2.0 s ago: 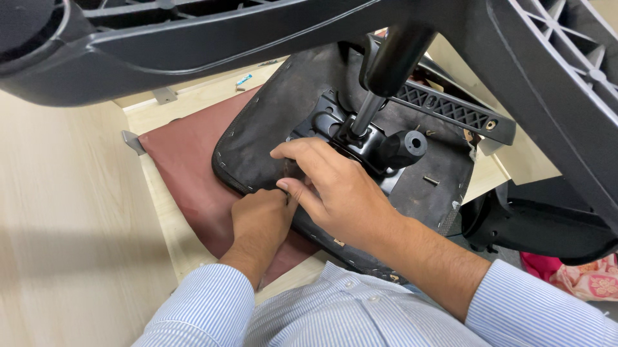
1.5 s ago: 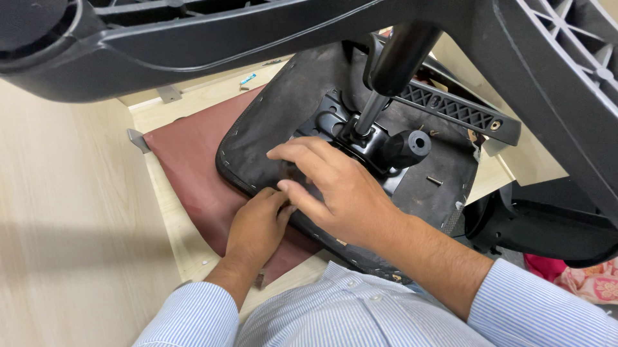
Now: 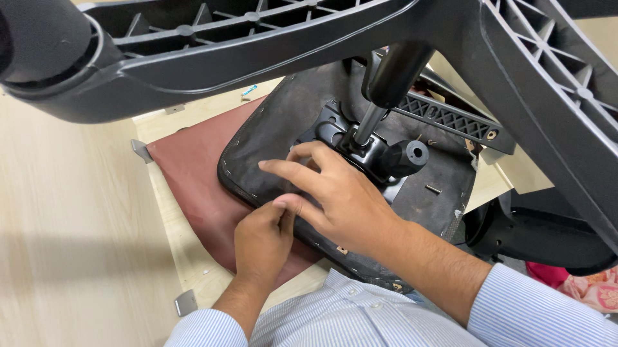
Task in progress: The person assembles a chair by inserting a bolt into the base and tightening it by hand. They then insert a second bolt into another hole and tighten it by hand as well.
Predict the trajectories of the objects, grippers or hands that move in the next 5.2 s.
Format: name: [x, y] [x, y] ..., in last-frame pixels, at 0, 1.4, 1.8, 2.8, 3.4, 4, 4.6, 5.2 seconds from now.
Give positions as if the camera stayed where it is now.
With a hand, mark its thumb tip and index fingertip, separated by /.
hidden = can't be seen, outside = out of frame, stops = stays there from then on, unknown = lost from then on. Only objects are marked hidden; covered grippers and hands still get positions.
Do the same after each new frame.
black-handled screwdriver: [307, 168] [286, 186] [287, 188] [290, 189] [299, 191] [305, 186] [340, 169] [356, 179]
left hand: [295, 204]/[288, 211] [297, 194]/[279, 189] [299, 193]/[289, 188] [308, 197]/[289, 179] [313, 198]/[298, 187] [312, 190]/[299, 180] [303, 217]/[296, 195] [249, 185]/[247, 179]
right hand: [284, 203]/[271, 168] [281, 199]/[264, 167] [290, 198]/[262, 171] [297, 193]/[272, 172] [297, 202]/[281, 180] [309, 201]/[288, 171] [340, 178]/[332, 148] [348, 189]/[346, 161]

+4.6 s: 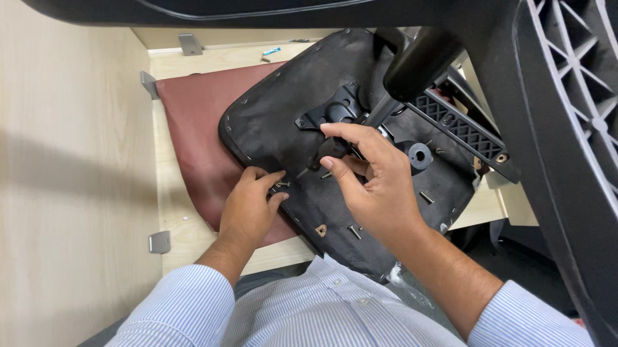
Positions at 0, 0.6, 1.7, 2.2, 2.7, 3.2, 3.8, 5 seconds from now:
black-handled screwdriver: [328, 152] [342, 167] [358, 175] [345, 167] [304, 158] [301, 159] [294, 161] [283, 168]
left hand: [285, 196]/[282, 173] [237, 153]/[236, 147] [280, 180]/[279, 171] [284, 184]/[284, 174] [289, 187]/[288, 175] stops
right hand: [327, 161]/[324, 129] [333, 176]/[337, 147] [349, 188]/[360, 152] [333, 181]/[343, 142] [289, 174]/[295, 138] [287, 176]/[291, 140] [281, 177]/[275, 133] [276, 176]/[266, 146]

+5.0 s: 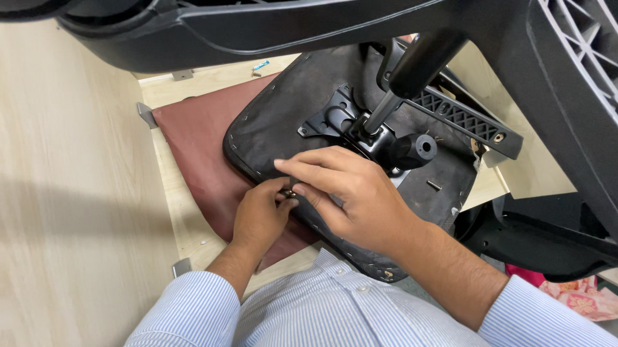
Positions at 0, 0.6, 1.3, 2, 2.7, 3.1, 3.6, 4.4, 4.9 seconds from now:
black-handled screwdriver: [295, 182] [296, 182] [297, 181] [300, 180] [300, 174] [305, 178] [309, 181] [314, 174] [321, 178]
small metal bolt: [288, 193] [291, 196] [295, 200] stops
left hand: [296, 200]/[298, 184] [310, 194]/[298, 179] [314, 190]/[296, 169] [320, 184]/[297, 166] [313, 187]/[296, 159] [319, 188]/[301, 164] [316, 194]/[306, 158] [323, 189]/[305, 164] [325, 193]/[307, 170]
right hand: [290, 190]/[276, 163] [293, 194]/[284, 165] [301, 189]/[284, 159] [316, 188]/[295, 161] [312, 183]/[295, 155] [304, 191]/[302, 163] [306, 193]/[303, 167] [310, 193]/[311, 160] [312, 193]/[317, 162]

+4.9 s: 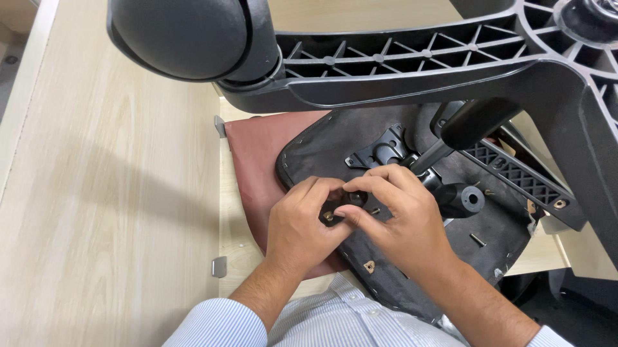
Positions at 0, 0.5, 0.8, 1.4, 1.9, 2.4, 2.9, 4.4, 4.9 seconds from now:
black-handled screwdriver: [353, 199] [350, 202] [334, 201] [335, 200] [335, 204] [331, 209] [335, 207] [343, 204] [339, 207]
left hand: [355, 213]/[342, 189] [353, 217]/[343, 190] [348, 211]/[336, 190] [345, 215]/[338, 186] [349, 215]/[340, 191] [348, 216]/[338, 196] [350, 217]/[336, 196] [350, 221]/[339, 196] [351, 219]/[337, 204]
right hand: [343, 211]/[352, 184] [339, 215]/[346, 189] [344, 214]/[332, 186] [340, 211]/[335, 187] [337, 218]/[332, 191] [333, 219]/[326, 196] [333, 221]/[326, 194] [339, 222]/[339, 190] [335, 224]/[335, 193]

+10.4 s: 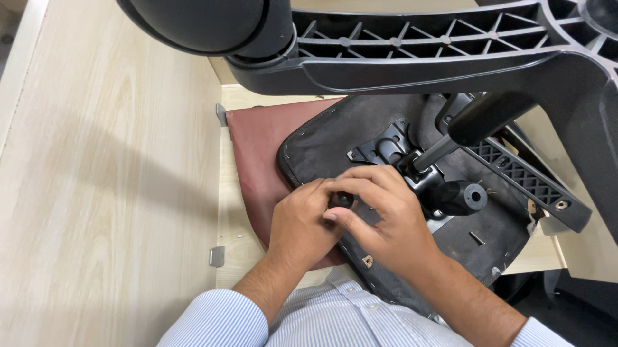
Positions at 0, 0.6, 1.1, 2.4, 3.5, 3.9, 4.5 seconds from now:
black-handled screwdriver: [342, 200] [335, 198] [337, 192] [342, 181] [353, 178] [359, 190] [346, 196]
left hand: [346, 205]/[340, 188] [343, 204]/[336, 189] [345, 202]/[336, 182] [343, 197]/[341, 172] [335, 196]/[338, 153] [356, 215]/[340, 170] [353, 211]/[351, 177]
right hand: [333, 215]/[336, 186] [333, 209]/[325, 182] [343, 205]/[336, 176] [330, 201]/[332, 160] [351, 192]/[348, 160] [333, 195]/[382, 189] [337, 204]/[341, 178]

